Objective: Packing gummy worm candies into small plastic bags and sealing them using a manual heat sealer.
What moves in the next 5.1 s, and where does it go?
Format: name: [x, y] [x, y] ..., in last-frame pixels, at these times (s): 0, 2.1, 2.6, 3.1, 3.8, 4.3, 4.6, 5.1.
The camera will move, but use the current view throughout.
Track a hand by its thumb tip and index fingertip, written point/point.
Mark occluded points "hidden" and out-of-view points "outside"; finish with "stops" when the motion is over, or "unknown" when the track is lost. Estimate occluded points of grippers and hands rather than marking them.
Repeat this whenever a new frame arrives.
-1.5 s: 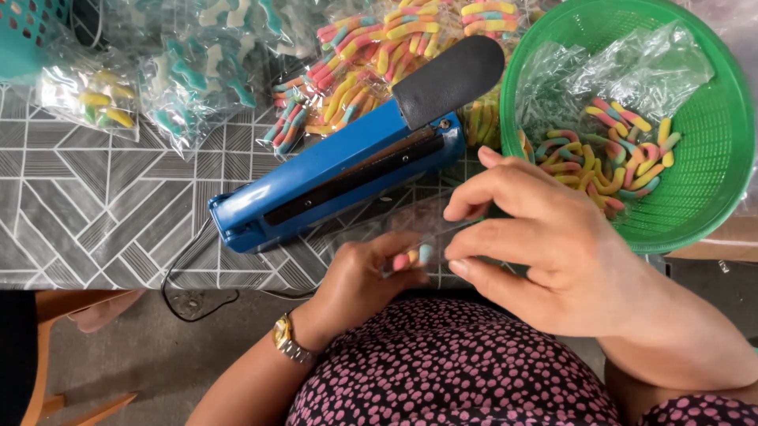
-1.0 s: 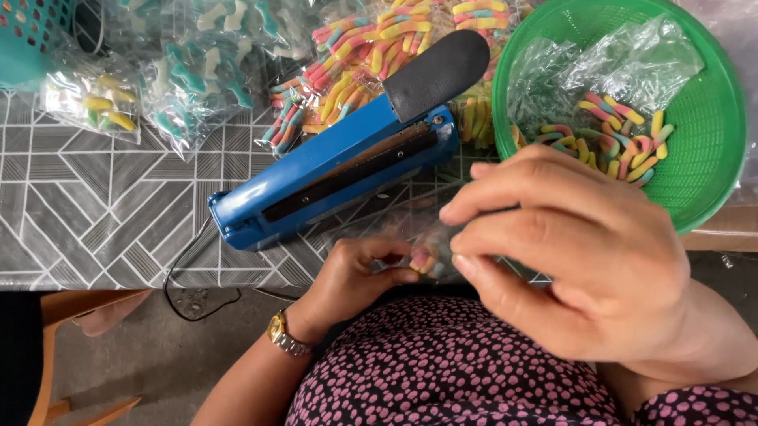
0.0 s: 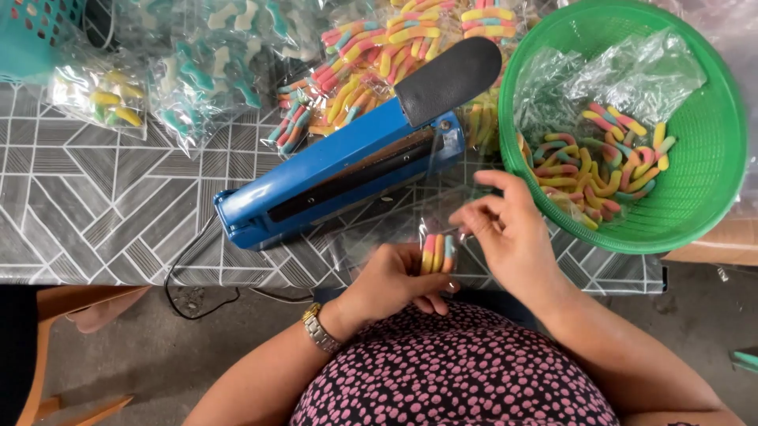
clear plastic sleeve with gummy worms: [437, 251] [322, 213] [323, 214] stops
left hand: [453, 281]/[445, 282] [334, 229]/[352, 240] [333, 227]/[351, 244] [340, 231]/[362, 246] [341, 235]/[363, 245] [342, 235]/[359, 237] [340, 238]/[358, 237] [337, 239]/[354, 239]

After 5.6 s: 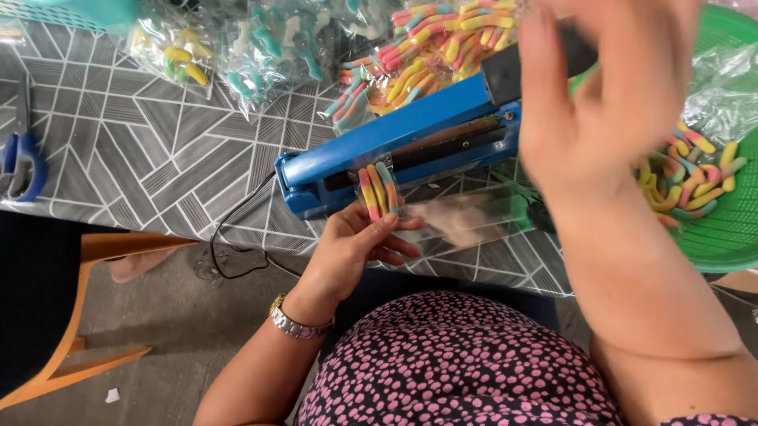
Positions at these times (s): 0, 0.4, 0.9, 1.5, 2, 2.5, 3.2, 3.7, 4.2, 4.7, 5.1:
clear plastic sleeve with gummy worms: [378, 191] [376, 189] [371, 195] [376, 188] [378, 185] [377, 183] [388, 192] [394, 195] stops
blue heat sealer with black handle: [411, 138] [411, 138] [411, 138] [411, 138] [411, 138] [411, 138] [411, 138] [403, 149] stops
left hand: [393, 215]/[404, 212] [387, 209]/[400, 211] [388, 213]/[393, 211] [388, 204]/[395, 202] [387, 198]/[395, 195] [386, 197]/[394, 197] [402, 207]/[409, 202] [407, 215]/[412, 207] [407, 215]/[414, 205] [408, 215]/[414, 207] [411, 216]/[419, 213]
right hand: [543, 14]/[542, 11] [419, 193]/[386, 156] [381, 196]/[363, 176] [420, 189]/[408, 168] [422, 181]/[389, 154] [441, 171]/[419, 147] [417, 154]/[413, 136] [425, 44]/[447, 10] [431, 58]/[456, 46] [437, 63]/[451, 47] [435, 70]/[447, 60]

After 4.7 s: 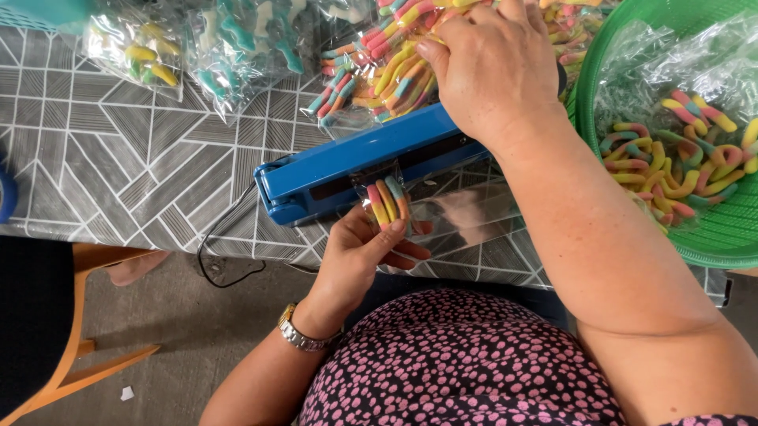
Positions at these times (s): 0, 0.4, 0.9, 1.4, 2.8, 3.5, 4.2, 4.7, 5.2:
right hand: [426, 49]/[442, 29] [425, 57]/[438, 43] [431, 56]/[439, 50] [430, 58]/[436, 45] [431, 57]/[439, 51] [430, 58]/[441, 47] [465, 171]/[426, 172] [422, 193]/[385, 159] [379, 202]/[352, 183]

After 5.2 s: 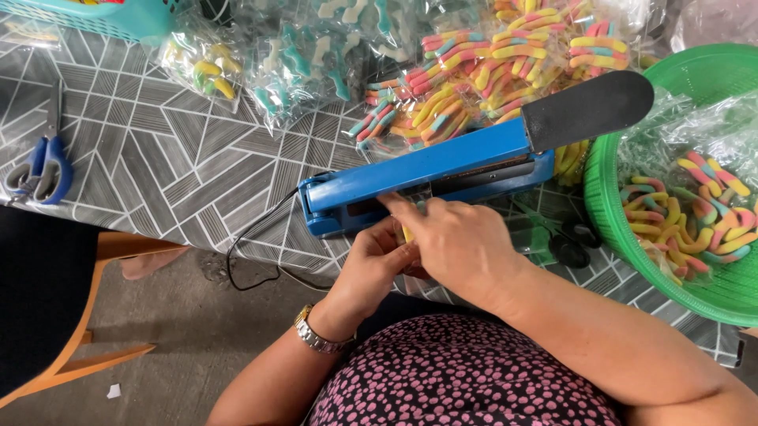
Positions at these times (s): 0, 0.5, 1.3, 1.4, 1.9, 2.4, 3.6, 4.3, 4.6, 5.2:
clear plastic sleeve with gummy worms: [410, 227] [417, 225] [418, 219] [416, 216] [444, 235] [451, 253] [488, 252] [493, 256] stops
left hand: [426, 239]/[429, 232] [421, 232]/[423, 206] [430, 233]/[425, 193] [430, 231]/[421, 187] [455, 266]/[431, 189] [445, 230]/[444, 221] [471, 219]/[475, 222] [476, 228]/[479, 218] [476, 231]/[480, 219] [475, 236]/[478, 224]
right hand: [412, 223]/[389, 202] [462, 212]/[431, 188] [458, 222]/[455, 205] [455, 221]/[453, 204] [447, 213]/[439, 197] [450, 253]/[446, 249] [632, 172]/[635, 158] [676, 175]/[660, 174] [666, 189]/[617, 177] [665, 164]/[665, 170]

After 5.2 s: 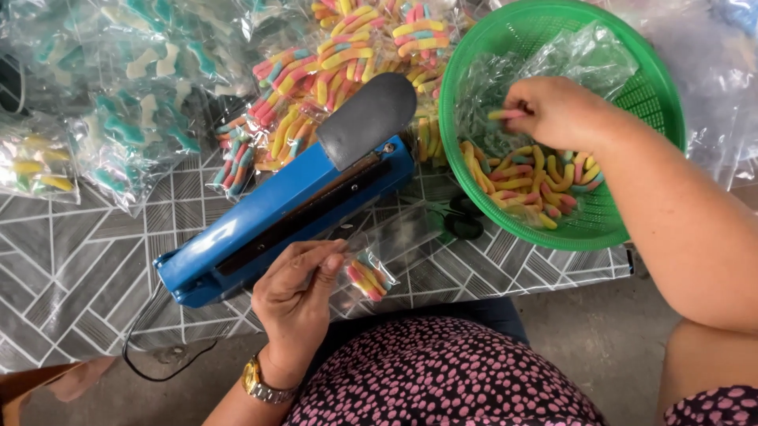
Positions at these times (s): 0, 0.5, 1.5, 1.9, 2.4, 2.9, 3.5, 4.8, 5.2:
clear plastic sleeve with gummy worms: [366, 272] [366, 273] [359, 274] [361, 272] [359, 272] [352, 278] [349, 281] stops
small bunch of gummy worms: [509, 115] [506, 120] [499, 131] [497, 131] [501, 125] [367, 241] [356, 225] [374, 216] [378, 223]
left hand: [340, 260]/[340, 248] [339, 255]/[340, 245] [338, 254]/[339, 248] [339, 255]/[340, 249] [344, 261]/[344, 251] [348, 256]/[352, 251] [347, 248]/[345, 238] [346, 258]/[355, 236] [345, 256]/[349, 231]
right hand: [507, 125]/[510, 129] [487, 155]/[481, 139] [486, 155]/[485, 131] [485, 140]/[485, 131] [502, 137]/[503, 113] [354, 251]/[344, 235] [349, 233]/[344, 214] [374, 227]/[366, 199] [376, 232]/[369, 211]

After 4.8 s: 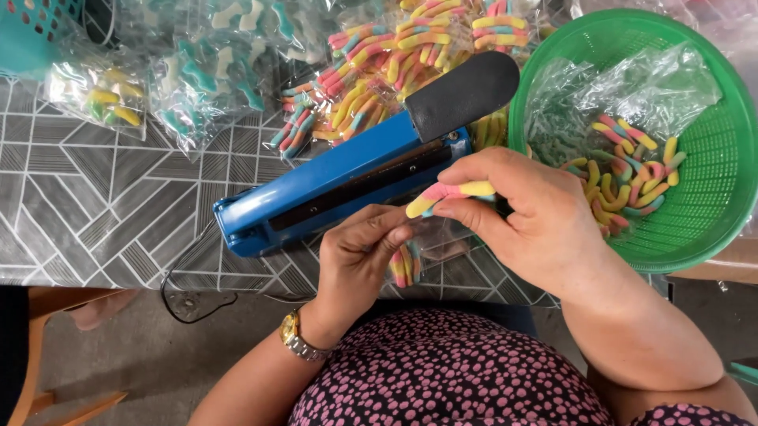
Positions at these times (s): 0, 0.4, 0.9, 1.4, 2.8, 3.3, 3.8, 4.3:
clear plastic sleeve with gummy worms: [405, 256] [403, 255] [402, 261] [402, 261] [397, 267] [416, 256] [423, 250] [421, 249]
small bunch of gummy worms: [448, 195] [451, 202] [453, 207] [425, 214] [411, 221] [420, 223] [419, 225] [426, 216]
left hand: [408, 232]/[420, 214] [406, 231]/[414, 208] [404, 230]/[413, 208] [419, 236]/[420, 209] [417, 232]/[384, 162] [428, 253]/[424, 229] [421, 240]/[420, 224] [419, 238]/[420, 206]
right hand: [446, 205]/[443, 177] [446, 211]/[445, 189] [446, 212]/[439, 200] [418, 221]/[405, 201] [420, 216]/[406, 213] [443, 210]/[413, 194] [442, 213]/[405, 217] [447, 220]/[412, 197]

